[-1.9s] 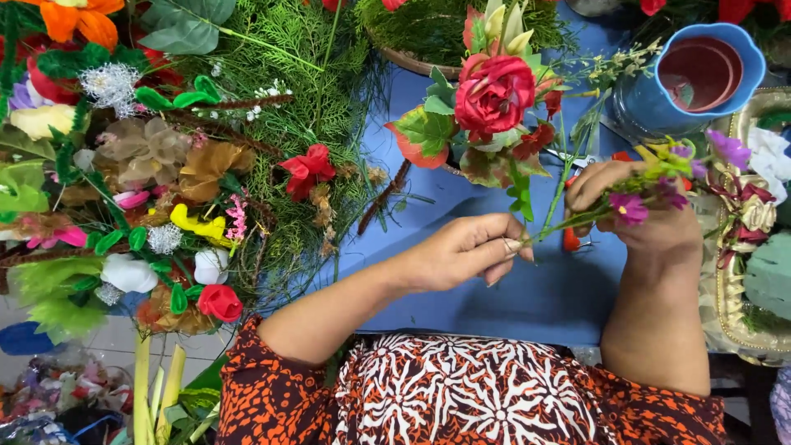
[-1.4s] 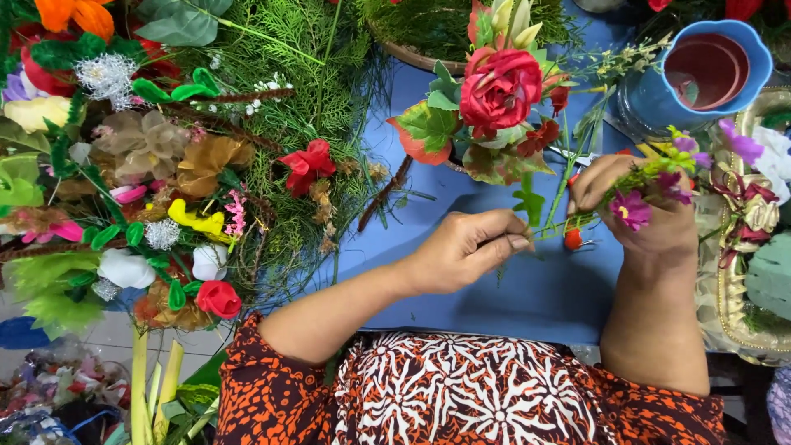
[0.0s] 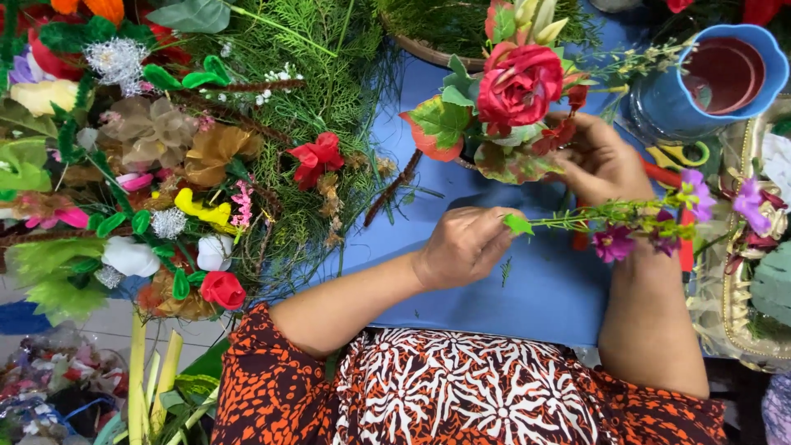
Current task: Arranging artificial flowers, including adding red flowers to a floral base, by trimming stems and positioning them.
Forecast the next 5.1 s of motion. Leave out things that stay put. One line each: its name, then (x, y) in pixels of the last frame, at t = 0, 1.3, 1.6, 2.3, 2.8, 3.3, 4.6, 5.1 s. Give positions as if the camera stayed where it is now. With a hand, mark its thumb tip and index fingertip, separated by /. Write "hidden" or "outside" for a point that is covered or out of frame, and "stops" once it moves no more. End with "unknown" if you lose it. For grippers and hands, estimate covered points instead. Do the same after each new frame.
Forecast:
purple flower sprig: (637, 218) (575, 107) (586, 122) (608, 99) (628, 90) (614, 90) stops
tan flower sprig: (331, 190) (331, 190) (331, 190) (331, 190) (324, 184) (315, 176) (317, 146) (188, 110)
red rose arrangement in pot: (509, 99) (426, 85) stops
left hand: (513, 233)/(522, 218) (497, 191)/(500, 197) (499, 196)/(501, 205) (432, 208)/(409, 168) (345, 185)/(348, 162) (320, 185)/(298, 145) (294, 149)/(253, 111) (136, 111)/(74, 81)
right hand: (551, 161)/(552, 117) (494, 142)/(492, 113) (524, 170)/(506, 168) (558, 159)/(548, 157) (581, 142)/(574, 137) (571, 141)/(566, 138) stops

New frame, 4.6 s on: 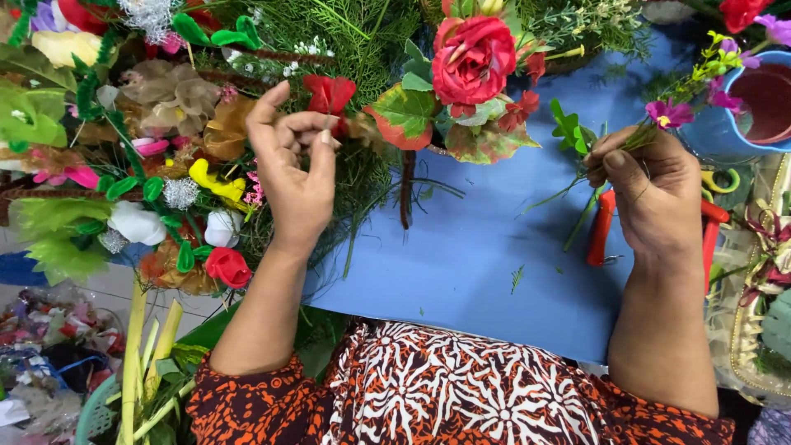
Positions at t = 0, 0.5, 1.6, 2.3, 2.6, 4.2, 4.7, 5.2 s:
purple flower sprig: (665, 109) (667, 105) (664, 114) (657, 128) (643, 124) (675, 227) (663, 163) (663, 164)
tan flower sprig: (346, 133) (218, 82) (129, 36) stops
left hand: (323, 135)/(287, 91) (166, 78)/(106, 40) (544, 229)/(545, 194) (540, 224)/(545, 214) (536, 216)/(543, 215) (539, 219)/(540, 220) (537, 216)/(547, 215) (539, 218)/(549, 219)
right hand: (611, 156)/(604, 153) (612, 156)/(605, 151) (604, 169)/(592, 160) (590, 173)/(581, 169) (589, 171)/(584, 168) unknown

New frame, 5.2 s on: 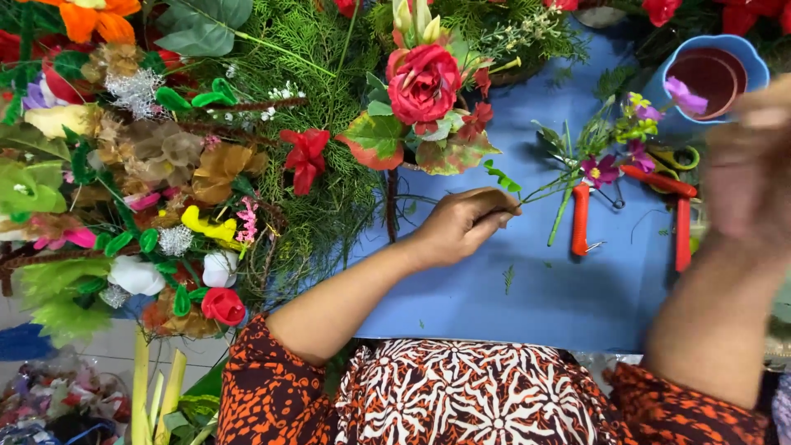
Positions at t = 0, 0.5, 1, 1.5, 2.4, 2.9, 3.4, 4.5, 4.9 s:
purple flower sprig: (608, 148) (600, 96) (621, 123) (624, 122) (596, 128) (607, 115) (599, 127) (615, 121) (599, 124)
left hand: (508, 215)/(518, 214) (519, 181)/(531, 181) (524, 184)/(536, 184) (530, 185)/(540, 183) (520, 199)/(533, 196) (521, 190)/(533, 190) (517, 206)/(531, 200) (522, 197)/(534, 194) (517, 209)/(528, 202)
right hand: outside (551, 158)/(548, 141) (593, 154)/(566, 133) (611, 149)/(586, 146) (592, 145)/(580, 141) (601, 138)/(582, 132) (591, 148)/(581, 143) (605, 139)/(602, 133) (592, 138)/(586, 141)

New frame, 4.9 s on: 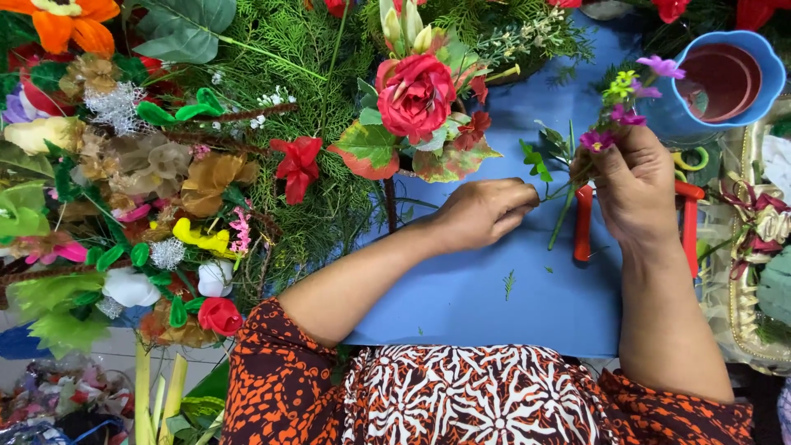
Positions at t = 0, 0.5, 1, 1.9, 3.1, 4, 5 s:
purple flower sprig: (606, 126) (626, 123) (618, 127) (637, 154) (613, 141) (620, 140) (626, 145)
left hand: (519, 214)/(531, 207) (520, 198)/(530, 194) (529, 204)/(535, 196) (531, 208)/(544, 219) (531, 198)/(544, 217) stops
right hand: (598, 142)/(592, 144) (611, 140)/(598, 132) (609, 139)/(612, 131) (630, 143)/(625, 144) (625, 140)/(621, 120) (634, 142)/(641, 129) (640, 152)/(638, 130)

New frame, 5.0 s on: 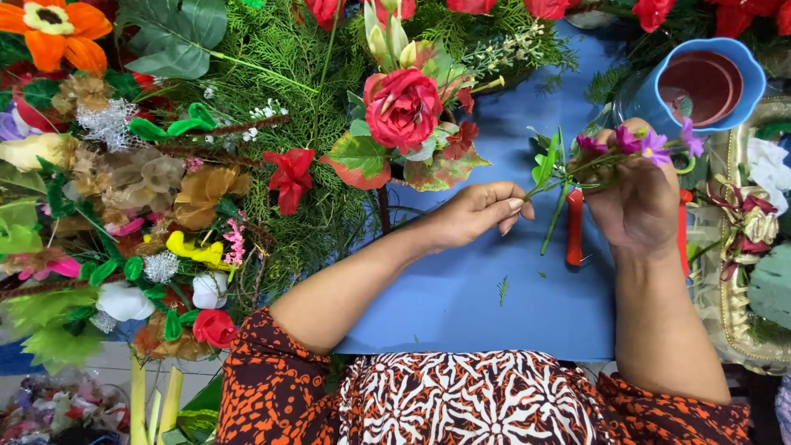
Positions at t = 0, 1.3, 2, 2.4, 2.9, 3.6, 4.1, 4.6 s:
right hand: (625, 158)/(623, 137) (642, 157)/(633, 141) (627, 146)/(612, 139) (618, 151)/(635, 124) (622, 146)/(632, 135) (617, 148)/(624, 131) (611, 153)/(625, 148) (620, 154)/(633, 146)

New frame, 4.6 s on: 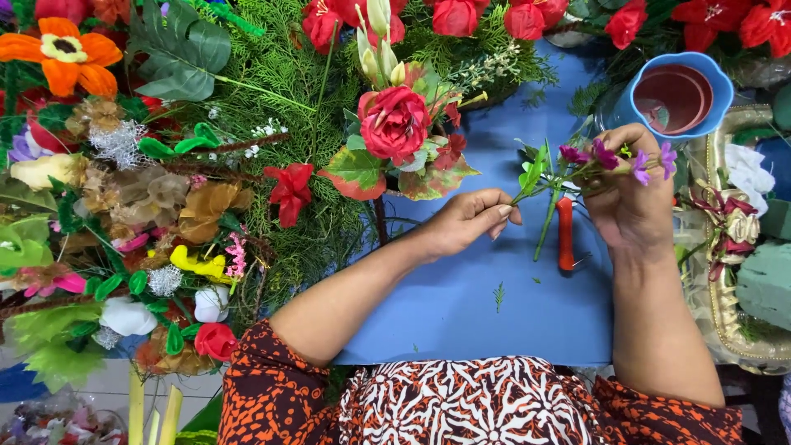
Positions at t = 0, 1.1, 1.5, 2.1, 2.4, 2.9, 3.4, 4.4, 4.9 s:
purple flower sprig: (591, 164) (581, 149) (584, 148) (582, 146) (575, 133) (572, 135) (581, 135) (580, 146) (590, 156)
blue scalloped vase: (667, 103) (667, 103) (665, 105) (647, 113) (640, 112) stops
left hand: (507, 208)/(519, 222) (505, 204)/(517, 218) (506, 205)/(518, 218) (507, 204)/(518, 218) (504, 200)/(517, 207) (499, 196)/(513, 199) (504, 201)/(509, 201) (495, 203)/(507, 193) (501, 208)/(512, 200)
right hand: (600, 159)/(611, 151) (763, 119)/(741, 107) (697, 116)/(705, 107) (668, 120)/(668, 110) (727, 120)/(732, 101) (571, 169)/(578, 149) (567, 163)/(579, 160) (585, 154)/(605, 136) (596, 170)/(615, 152)

